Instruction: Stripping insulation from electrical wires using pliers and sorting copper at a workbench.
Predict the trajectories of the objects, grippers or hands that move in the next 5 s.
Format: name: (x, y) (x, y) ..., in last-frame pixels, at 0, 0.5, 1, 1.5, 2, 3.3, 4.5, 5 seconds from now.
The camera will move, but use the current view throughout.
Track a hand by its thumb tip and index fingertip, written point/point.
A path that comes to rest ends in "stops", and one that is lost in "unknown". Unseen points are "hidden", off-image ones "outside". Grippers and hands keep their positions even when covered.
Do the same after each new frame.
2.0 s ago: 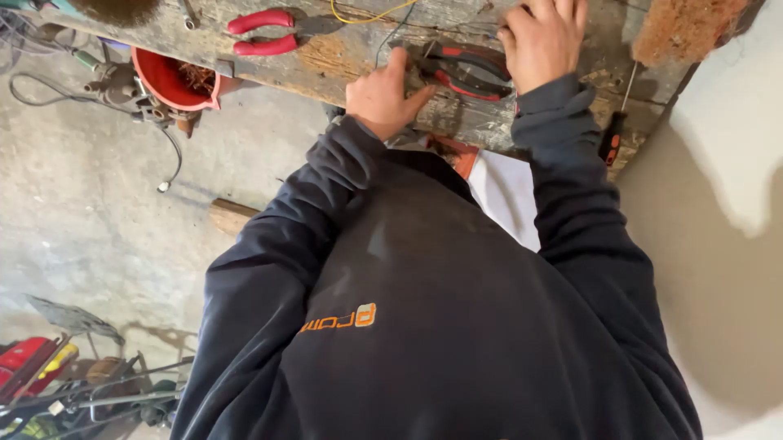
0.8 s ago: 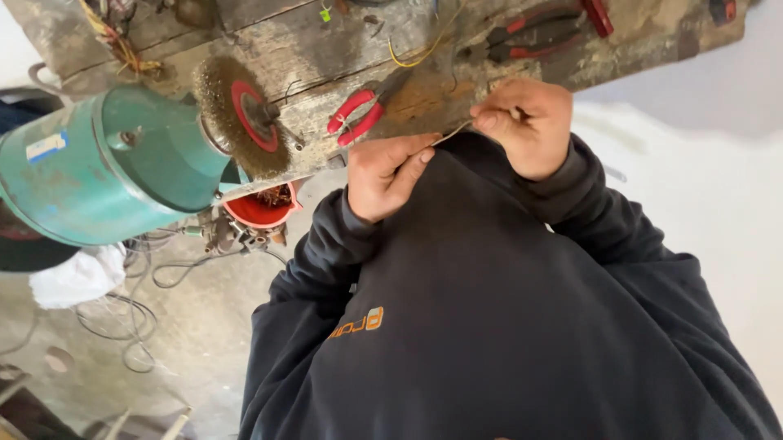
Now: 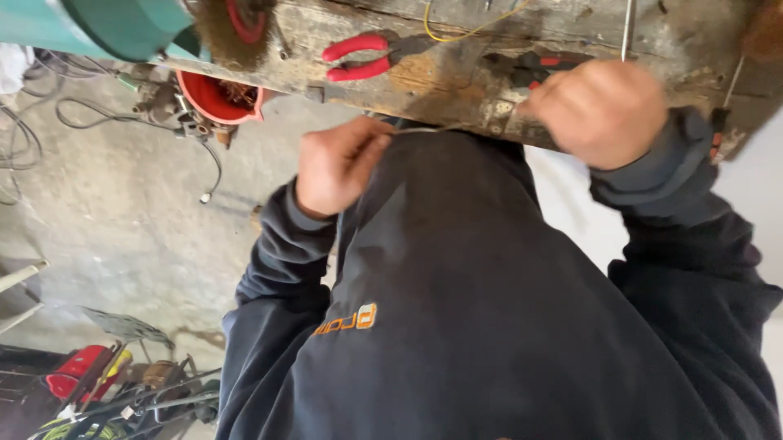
black and red cutting pliers: (536, 68) (536, 68) (536, 68) (536, 68) (620, 60) (461, 105) (515, 50) (533, 65)
thin copper wire: (434, 128) (453, 124) (444, 117) (436, 111) (427, 105) (456, 123) (483, 45) (441, 78)
left hand: (389, 145)/(393, 138) (420, 140)/(424, 104) (424, 125)/(424, 115) (372, 123)/(383, 125) (416, 122)/(433, 126) (444, 134)/(444, 126) (466, 45)/(470, 30) (432, 90)/(439, 77)
right hand: (527, 105)/(532, 103) (477, 141)/(490, 126) (546, 79)/(550, 88) (455, 74)/(461, 33) (617, 74)/(640, 32) (485, 99)/(481, 73) (518, 68)/(530, 38) (512, 77)/(545, 33)

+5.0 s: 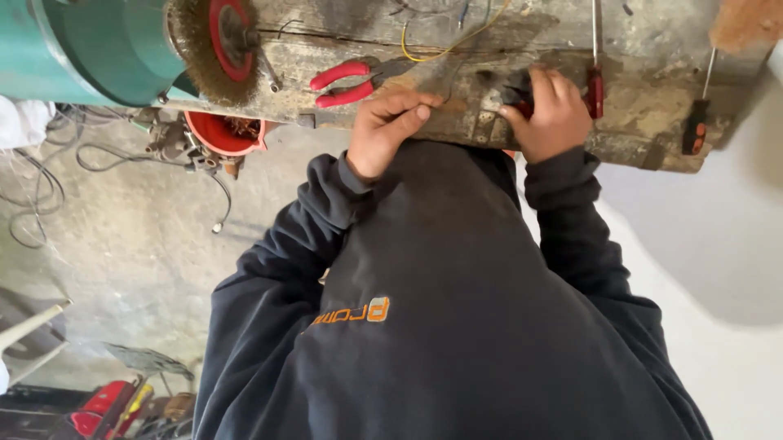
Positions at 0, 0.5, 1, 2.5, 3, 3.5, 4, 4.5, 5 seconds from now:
black and red cutting pliers: (521, 98) (497, 79) (497, 79) (497, 79) (497, 79) (497, 79) (497, 79) (497, 79) (444, 90)
thin copper wire: (438, 103) (429, 94) (425, 129) hidden (390, 119) (379, 114) hidden hidden hidden
left hand: (429, 113)/(436, 101) (415, 102)/(436, 80) (418, 133)/(417, 129) (327, 137)/(329, 128) (388, 110)/(399, 108) (383, 112)/(387, 112) (187, 68)/(191, 72) (294, 102)/(297, 95) (285, 159)/(295, 146)
right hand: (502, 107)/(533, 71) (432, 99)/(436, 94) (428, 132)/(433, 126) (446, 62)/(463, 61) (381, 118)/(388, 114) (367, 117)/(376, 105) (363, 106)/(366, 98) (359, 117)/(364, 111) (368, 95)/(374, 88)

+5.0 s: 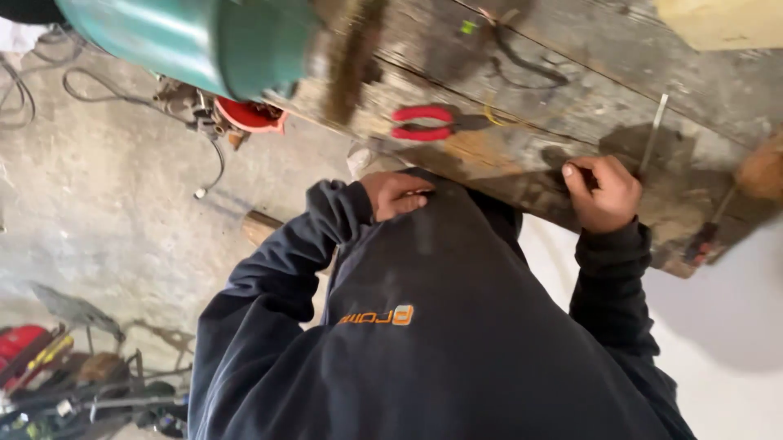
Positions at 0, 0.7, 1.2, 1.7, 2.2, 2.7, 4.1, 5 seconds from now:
black and red cutting pliers: (643, 183) (555, 167) (594, 198) (575, 189) (526, 157) (502, 160) (541, 163) (543, 168)
yellow-green insulated wire: (511, 122) (511, 122) (531, 102) (505, 113) (529, 134) (495, 148) (547, 190) (555, 189)
left hand: (420, 194)/(427, 179) (514, 131)/(515, 105) (501, 113)/(508, 103) (482, 127)/(490, 117) (482, 154)/(497, 138) (474, 155)/(483, 146) (520, 183)/(514, 196) (529, 185)/(524, 188)
right hand: (561, 165)/(571, 161) (545, 182)/(573, 152) (571, 211)/(576, 195) (556, 206)/(557, 188) (521, 168)/(530, 132) (502, 165)/(516, 133) (520, 152)/(546, 124) (530, 158)/(548, 135)

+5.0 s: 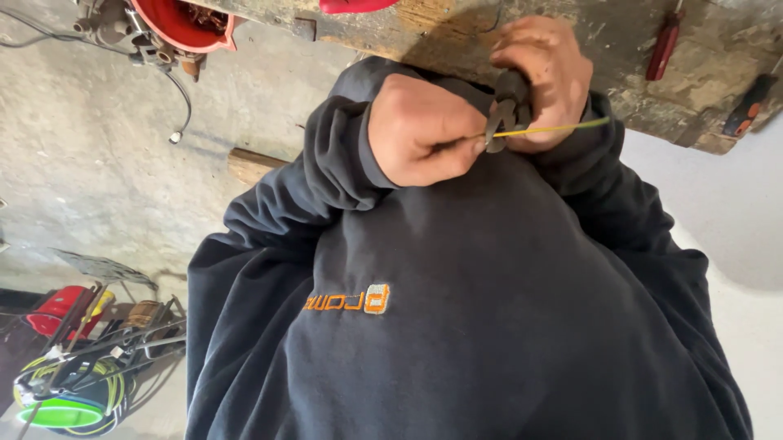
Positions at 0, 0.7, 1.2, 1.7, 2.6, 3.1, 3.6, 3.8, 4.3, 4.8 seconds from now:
black and red cutting pliers: (508, 103) (509, 107) (511, 100) (507, 100) (506, 108) (505, 103) (536, 85) (514, 72) (511, 106) (568, 102)
yellow-green insulated wire: (520, 132) (523, 131) (520, 139) (517, 135) (516, 149) (511, 134) (475, 117) (459, 64) (473, 102) (496, 90)
left hand: (479, 139)/(474, 142) (473, 136)/(482, 125) (484, 146)/(480, 157) (482, 143)/(476, 159) (480, 152)/(479, 164) (485, 150)/(484, 136) (466, 129)/(469, 118) (453, 82)/(461, 70) (459, 122)/(483, 40) (468, 105)/(467, 102)
right hand: (488, 93)/(504, 61) (489, 100)/(499, 65) (487, 88)/(504, 52) (478, 93)/(498, 54) (477, 89)/(501, 70) (482, 102)/(497, 61) (520, 92)/(524, 63) (516, 83)/(521, 50) (478, 101)/(483, 85) (525, 93)/(533, 76)

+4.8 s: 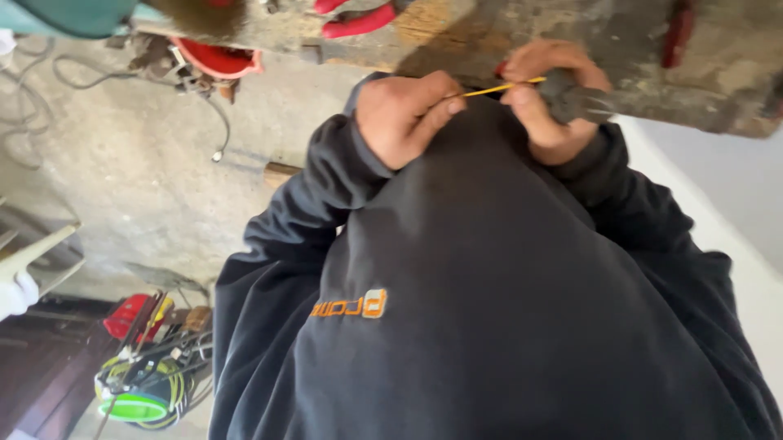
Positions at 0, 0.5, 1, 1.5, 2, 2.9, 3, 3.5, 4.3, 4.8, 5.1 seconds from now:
black and red cutting pliers: (563, 95) (549, 72) (499, 74) (501, 78) (500, 83) (503, 98) (504, 98) (505, 101) (507, 169) (531, 166) (643, 162)
yellow-green insulated wire: (487, 90) (448, 52) (488, 72) (502, 87) (505, 115) (512, 115) (514, 116) (518, 114) (519, 165) (539, 184) (408, 146)
left hand: (459, 108)/(458, 105) (423, 82)/(435, 77) (452, 87)/(463, 84) (468, 104)/(470, 98) (470, 119)/(478, 132) (477, 131)/(484, 109) (479, 130)/(485, 109) (481, 133)/(479, 113) (438, 223)/(416, 210) (466, 243)/(425, 218) (347, 228)/(341, 223)
right hand: (518, 91)/(525, 73) (512, 80)/(524, 65) (481, 82)/(487, 48) (476, 84)/(494, 52) (473, 69)/(491, 42) (484, 96)/(490, 63) (486, 94)/(491, 64) (489, 95)/(499, 73) (479, 185)/(493, 155) (488, 184)/(514, 151) (610, 158)/(644, 149)

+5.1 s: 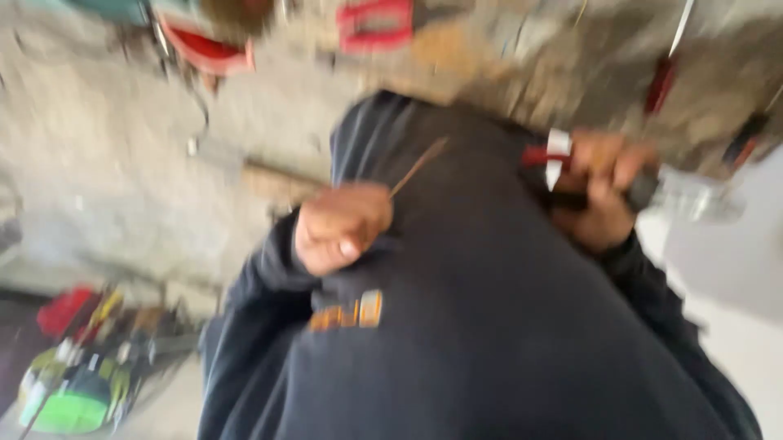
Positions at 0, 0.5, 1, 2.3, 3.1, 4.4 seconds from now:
black and red cutting pliers: (624, 186) (494, 120) (475, 136) (462, 100) (551, 126) (458, 136)
yellow-green insulated wire: (406, 177) (361, 207) (391, 166) (379, 153) (429, 116) (448, 126)
left hand: (351, 255)/(344, 251) (245, 233)/(282, 234) (327, 224)/(331, 228) (373, 251)/(364, 240) (376, 128)/(372, 131) (433, 157)/(430, 157)
right hand: (593, 182)/(623, 174) (484, 127)/(493, 99) (445, 157)/(426, 122) (419, 134)/(433, 114) (498, 105)/(535, 100) (435, 150)/(430, 108)

